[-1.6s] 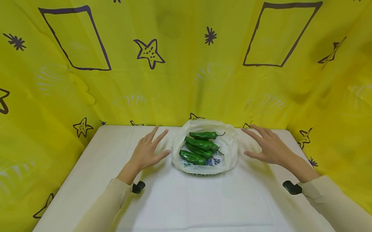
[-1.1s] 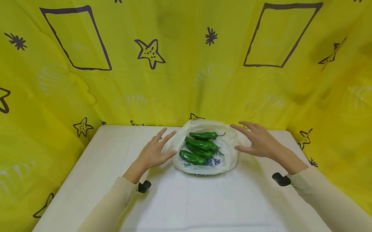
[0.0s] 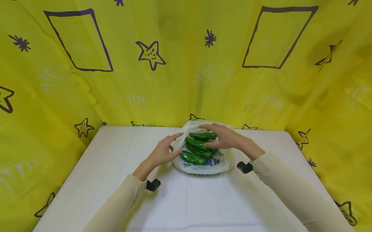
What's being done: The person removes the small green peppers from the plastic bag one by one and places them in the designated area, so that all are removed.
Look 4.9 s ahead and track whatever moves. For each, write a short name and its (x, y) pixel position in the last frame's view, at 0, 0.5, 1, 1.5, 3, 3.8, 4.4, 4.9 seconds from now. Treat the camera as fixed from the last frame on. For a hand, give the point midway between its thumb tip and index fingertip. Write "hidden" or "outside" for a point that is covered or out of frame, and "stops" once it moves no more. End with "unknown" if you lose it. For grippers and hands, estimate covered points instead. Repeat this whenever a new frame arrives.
small green pepper: (198, 144) (198, 144) (197, 143) (197, 143) (201, 139) (211, 135) (226, 131) (239, 128)
right hand: (205, 136) (198, 141) (197, 144) (198, 145) (206, 142) (218, 139) (233, 135) (246, 132)

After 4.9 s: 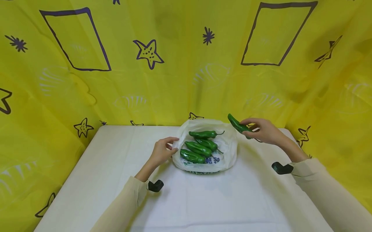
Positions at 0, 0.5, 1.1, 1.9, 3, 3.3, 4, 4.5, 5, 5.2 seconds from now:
small green pepper: (239, 126) (249, 128) (254, 133) (256, 140) stops
right hand: (245, 130) (254, 131) (257, 134) (259, 140) (258, 140) (258, 141) (263, 137) (260, 133) (254, 128) (250, 127)

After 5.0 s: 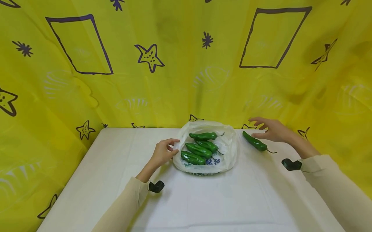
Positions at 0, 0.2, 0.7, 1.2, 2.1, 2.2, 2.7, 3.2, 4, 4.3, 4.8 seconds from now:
right hand: (253, 129) (249, 128) (241, 126) (227, 127) (209, 134) (208, 134) (205, 137) (205, 138) (204, 139) (205, 139) (208, 139)

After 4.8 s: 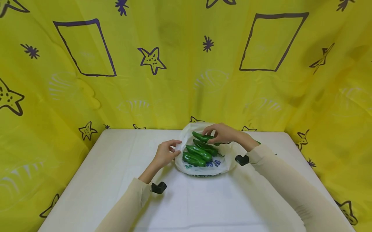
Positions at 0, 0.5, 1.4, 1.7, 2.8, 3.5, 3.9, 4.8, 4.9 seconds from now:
small green pepper: (206, 139) (212, 135) (227, 132) (234, 130) (261, 132) (267, 139) (267, 142) (265, 146) (265, 146)
right hand: (208, 140) (215, 137) (231, 134) (238, 132) (264, 133) (269, 139) (269, 142) (267, 145) (267, 145)

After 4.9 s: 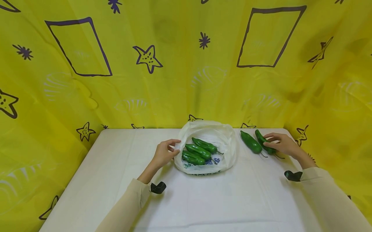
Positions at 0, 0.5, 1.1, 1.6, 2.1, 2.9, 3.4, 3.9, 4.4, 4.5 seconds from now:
right hand: (266, 142) (266, 142) (269, 142) (270, 137) (268, 128) (251, 121) (241, 120) (232, 122) (223, 125) (222, 125)

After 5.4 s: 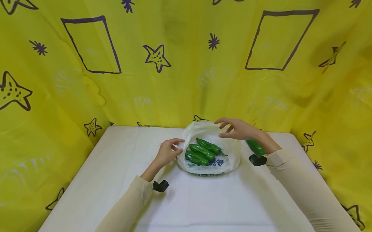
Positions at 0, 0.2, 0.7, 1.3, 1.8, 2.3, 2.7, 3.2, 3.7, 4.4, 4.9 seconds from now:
right hand: (220, 131) (218, 132) (213, 134) (211, 138) (208, 142) stops

